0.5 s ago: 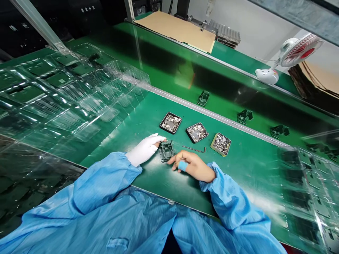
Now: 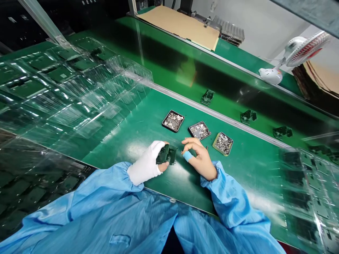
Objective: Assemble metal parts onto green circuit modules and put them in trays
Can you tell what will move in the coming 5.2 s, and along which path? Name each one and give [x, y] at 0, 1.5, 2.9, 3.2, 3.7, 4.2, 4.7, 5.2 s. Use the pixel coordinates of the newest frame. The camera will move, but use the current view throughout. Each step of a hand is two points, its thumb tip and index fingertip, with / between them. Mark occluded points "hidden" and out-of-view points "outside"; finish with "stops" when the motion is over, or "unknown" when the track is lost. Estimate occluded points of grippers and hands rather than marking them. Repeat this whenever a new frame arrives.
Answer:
green circuit module: [167, 155] [172, 156] [173, 161] [173, 161] [173, 161] [173, 161] [172, 157] [171, 157]
left hand: [169, 162]/[169, 146] [173, 154]/[176, 149] [166, 145]/[168, 141] [165, 143]/[167, 141] [175, 154]/[170, 159] [174, 165]/[170, 168] [172, 160]/[175, 150] [173, 162]/[175, 149]
right hand: [183, 152]/[183, 155] [178, 155]/[177, 157] [202, 131]/[198, 131] [201, 130]/[198, 131] [178, 158]/[172, 157] [181, 168]/[178, 170] [181, 155]/[179, 157] [181, 153]/[177, 153]

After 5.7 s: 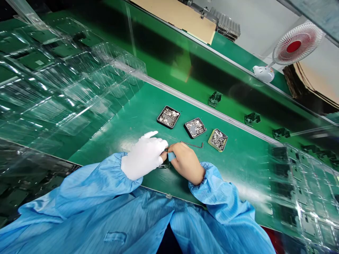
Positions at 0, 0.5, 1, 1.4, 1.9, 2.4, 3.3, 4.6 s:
green circuit module: [165, 163] [168, 152] [168, 153] [167, 153] [163, 153] [162, 154] [162, 155] [169, 157]
thin L-shaped metal tool: [193, 145] [193, 145] [193, 145] [193, 145] [188, 142] [181, 148] [180, 150] [196, 147]
left hand: [163, 151]/[162, 154] [168, 160]/[171, 140] [169, 161]/[170, 145] [167, 159]/[169, 142] [159, 159]/[162, 141] [160, 160]/[161, 145] [159, 161]/[161, 146] [165, 163]/[170, 146]
right hand: [175, 157]/[167, 155] [179, 149]/[176, 151] [176, 149]/[175, 152] [175, 151]/[175, 153] [188, 146]/[184, 145] [178, 157]/[173, 156] [178, 161]/[172, 160] [223, 141]/[220, 139]

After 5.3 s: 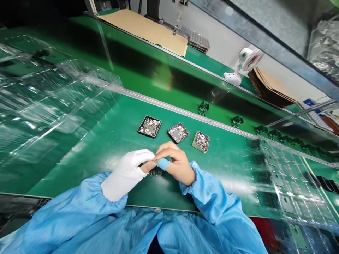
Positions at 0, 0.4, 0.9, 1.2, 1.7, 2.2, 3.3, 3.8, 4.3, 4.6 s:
green circuit module: [156, 171] [156, 171] [154, 165] [154, 165] [155, 168] [153, 168] [180, 97] stops
green circuit module: hidden hidden hidden hidden hidden hidden hidden outside outside [126, 153]
left hand: [159, 159]/[156, 166] [150, 163]/[145, 170] [151, 160]/[157, 154] [152, 160]/[158, 155] [154, 157]/[155, 152] [134, 149]/[135, 143] [21, 149]/[46, 144] outside outside [115, 152]/[121, 145]
right hand: [156, 161]/[155, 164] [155, 163]/[153, 165] [158, 157]/[157, 159] [158, 158]/[157, 160] [158, 159]/[157, 156] [155, 180]/[156, 155] [153, 155]/[143, 149] unknown

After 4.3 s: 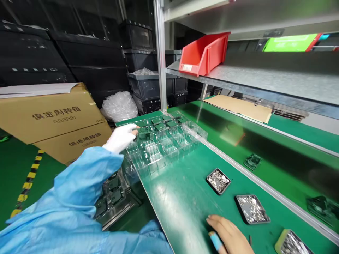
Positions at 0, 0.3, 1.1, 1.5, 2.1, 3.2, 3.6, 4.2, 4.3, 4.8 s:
green circuit module: [142, 134] [195, 195] [206, 222] [206, 222] [206, 222] [206, 223] [207, 224] [207, 223] [207, 221] [211, 220]
thin L-shaped metal tool: [250, 240] [250, 240] [231, 229] [234, 222] [234, 213] [248, 232] [255, 242] stops
left hand: [139, 134]/[141, 134] [189, 188]/[191, 184] [213, 178]/[212, 180] [213, 171]/[212, 172] [215, 173]/[214, 175] [206, 234]/[211, 207] [208, 231]/[212, 213] [207, 230]/[214, 215] [208, 224]/[216, 212] [210, 219]/[214, 208]

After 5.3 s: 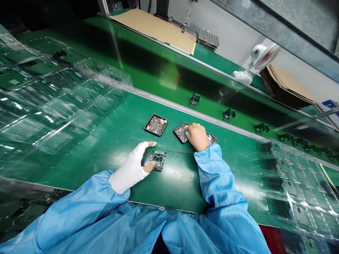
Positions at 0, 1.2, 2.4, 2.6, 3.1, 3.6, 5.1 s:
green circuit module: [157, 161] [157, 161] [157, 160] [157, 161] [156, 163] [157, 172] [156, 160]
left hand: [154, 159]/[154, 144] [150, 149]/[153, 145] [159, 165]/[160, 147] [159, 164]/[161, 151] [159, 168]/[159, 152] [153, 158]/[154, 160] [152, 169]/[154, 153]
right hand: [191, 132]/[187, 131] [186, 130]/[183, 131] [168, 157]/[167, 159] [166, 158]/[164, 160] [166, 156]/[162, 156] [165, 162]/[159, 162] [174, 163]/[169, 162]

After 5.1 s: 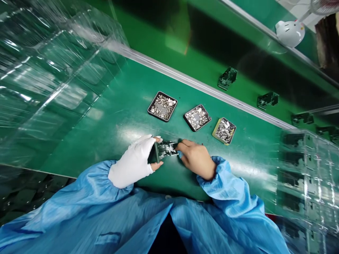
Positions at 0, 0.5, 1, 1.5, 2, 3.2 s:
green circuit module: [163, 151] [172, 150] [170, 156] stops
thin L-shaped metal tool: [184, 145] [205, 151] stops
left hand: [160, 159]/[161, 142] [161, 162]/[160, 135] [164, 161]/[170, 144] [174, 156]/[168, 160] [169, 155]/[165, 159] [162, 142]/[163, 132]
right hand: [184, 153]/[177, 152] [170, 163]/[169, 161] [231, 134]/[228, 134] [192, 161]/[185, 159] [177, 160]/[172, 159] [179, 148]/[178, 140]

